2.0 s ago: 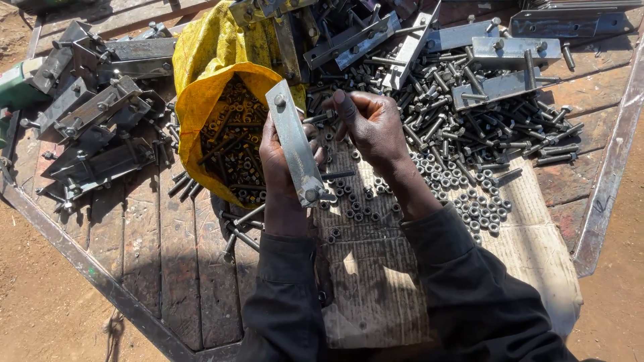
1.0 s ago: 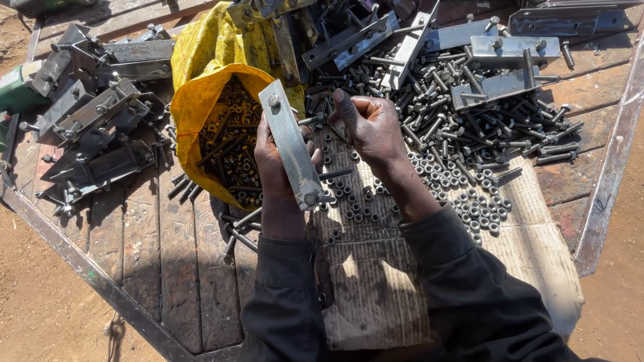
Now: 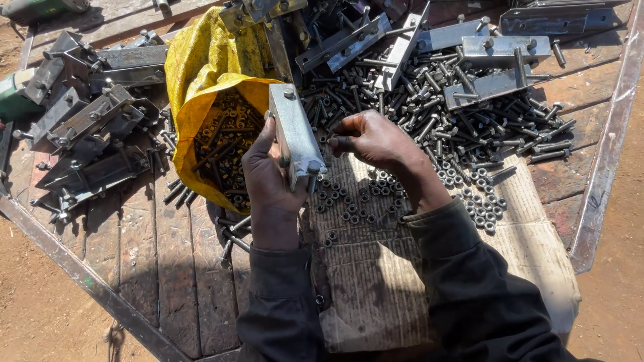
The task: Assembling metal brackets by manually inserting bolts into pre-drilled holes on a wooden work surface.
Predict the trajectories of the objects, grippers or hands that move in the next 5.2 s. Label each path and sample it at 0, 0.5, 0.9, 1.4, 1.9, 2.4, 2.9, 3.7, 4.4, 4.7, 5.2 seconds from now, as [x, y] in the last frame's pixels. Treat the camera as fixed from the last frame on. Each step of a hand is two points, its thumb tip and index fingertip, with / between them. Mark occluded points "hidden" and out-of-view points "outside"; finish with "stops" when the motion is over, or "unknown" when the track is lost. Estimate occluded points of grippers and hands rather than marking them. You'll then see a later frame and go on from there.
steel angle bracket with four bolts: [295, 135] [247, 135] [246, 136] [235, 140] [233, 142] [236, 138] [237, 137] [297, 143] [311, 148] [316, 150] [318, 150]
small hex nut: [288, 119] [265, 115] [265, 113] [257, 115] [255, 117] [257, 114] [259, 111] [318, 125] [348, 130] [322, 116] [301, 125]
small hex nut: [331, 139] [312, 140] [309, 140] [297, 139] [296, 143] [297, 144] [299, 145] [328, 164] [353, 180] [322, 161] [301, 152]
left hand: [271, 113]/[287, 107] [232, 120]/[257, 123] [239, 124]/[255, 125] [231, 130]/[239, 126] [231, 131]/[242, 130] [237, 130]/[245, 128] [240, 129]/[243, 124] [333, 152]/[283, 142] [316, 145]/[298, 100] [319, 136]/[303, 98] [320, 142]/[308, 95]
right hand: [331, 143]/[326, 141] [305, 142]/[302, 133] [305, 117]/[312, 152] [301, 120]/[306, 155] [305, 113]/[304, 142] [299, 124]/[300, 149] [308, 123]/[316, 161] [394, 79]/[394, 87] [362, 76]/[338, 96] [344, 89]/[340, 88] [329, 102]/[333, 91]

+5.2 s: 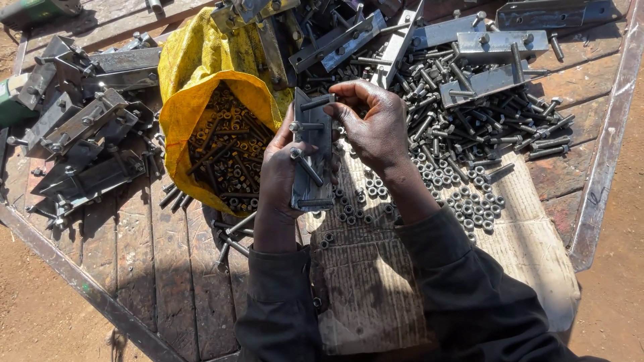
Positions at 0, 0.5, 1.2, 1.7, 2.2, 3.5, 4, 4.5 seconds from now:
steel angle bracket with four bolts: [313, 152] [320, 152] [320, 151] [312, 150] [318, 151] [305, 153] [307, 153] [281, 140]
small hex nut: [295, 127] [310, 129] [306, 126] [296, 126] [305, 129] [285, 128] [288, 126] [257, 123]
small hex nut: [296, 154] [309, 157] [304, 152] [294, 152] [306, 158] [280, 153] [285, 154] [267, 148]
small hex nut: [332, 98] [344, 102] [339, 102] [332, 99] [343, 103] [324, 100] [323, 101] [278, 86]
left hand: [314, 143]/[301, 96] [327, 151]/[317, 101] [324, 148]/[319, 103] [315, 146]/[313, 99] [322, 151]/[312, 102] [308, 156]/[312, 122] [308, 156]/[312, 128] [287, 139]/[254, 94]
right hand: [322, 103]/[326, 92] [341, 81]/[342, 121] [336, 91]/[341, 98] [333, 101]/[341, 101] [346, 81]/[348, 119] [339, 74]/[333, 94] [328, 86]/[326, 107] [366, 99]/[363, 85]

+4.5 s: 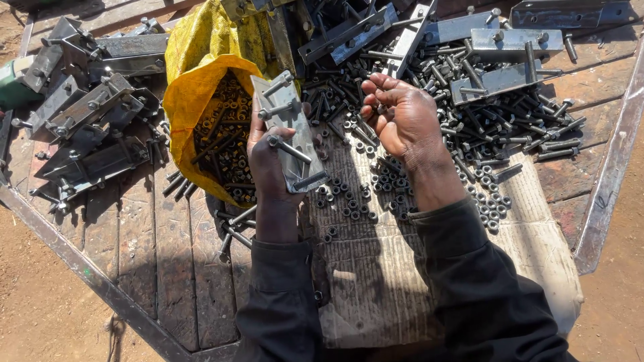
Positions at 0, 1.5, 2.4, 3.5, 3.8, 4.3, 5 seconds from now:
steel angle bracket with four bolts: [288, 133] [240, 139] [245, 140] stops
small hex nut: [265, 115] [219, 122] [222, 123] [223, 122] [221, 124] [229, 123] [228, 122]
small hex nut: [274, 141] [238, 145] [240, 142] [242, 142] [237, 143] [245, 142] [245, 142]
small hex nut: [287, 77] [227, 88] [231, 92] [232, 93] [229, 94] [238, 94] [236, 95]
left hand: [294, 132]/[262, 85] [253, 129]/[205, 97] [252, 132]/[207, 105] [251, 132]/[206, 106] [251, 133]/[205, 107] [257, 133]/[214, 107] [256, 135]/[212, 109]
right hand: [376, 94]/[372, 80] [283, 173]/[283, 161] [286, 162]/[279, 125] [286, 157]/[281, 117] [290, 144]/[289, 122] [284, 142]/[287, 126] [286, 173]/[273, 126]

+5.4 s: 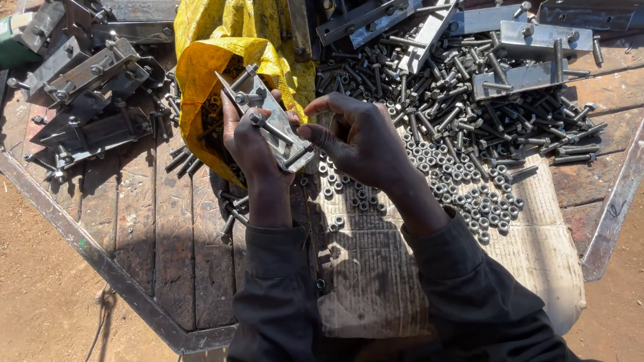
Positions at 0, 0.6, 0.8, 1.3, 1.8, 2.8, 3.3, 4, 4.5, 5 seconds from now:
steel angle bracket with four bolts: [265, 120] [262, 118] [231, 130] outside [40, 62] stops
steel angle bracket with two bolts: [428, 34] [428, 34] [428, 34] [428, 34] [428, 34] [438, 9] [333, 87] [333, 103] [327, 122] [338, 151]
small hex nut: [240, 99] [239, 97] [192, 106] hidden hidden hidden hidden hidden hidden hidden
small hex nut: [257, 120] [255, 119] [207, 121] hidden hidden hidden hidden hidden hidden hidden
small hex nut: [251, 69] [250, 68] [201, 85] hidden hidden hidden hidden hidden hidden hidden
small hex nut: [310, 147] [305, 148] [268, 132] hidden hidden hidden hidden hidden hidden hidden
left hand: [269, 112]/[225, 82] [267, 109]/[222, 79] [220, 111]/[187, 104] outside [319, 58]/[322, 42] [430, 13]/[431, 13] [322, 99]/[327, 96] [313, 108]/[318, 101] [316, 84]/[307, 89] [364, 109]/[342, 103]
right hand: [297, 144]/[298, 107] [296, 146]/[296, 110] [308, 123]/[311, 118] [314, 123]/[320, 124] [389, 111]/[398, 104] [413, 166]/[426, 155] [388, 122]/[404, 112] [364, 146]/[386, 138] [391, 157]/[370, 152] [377, 163]/[371, 162]

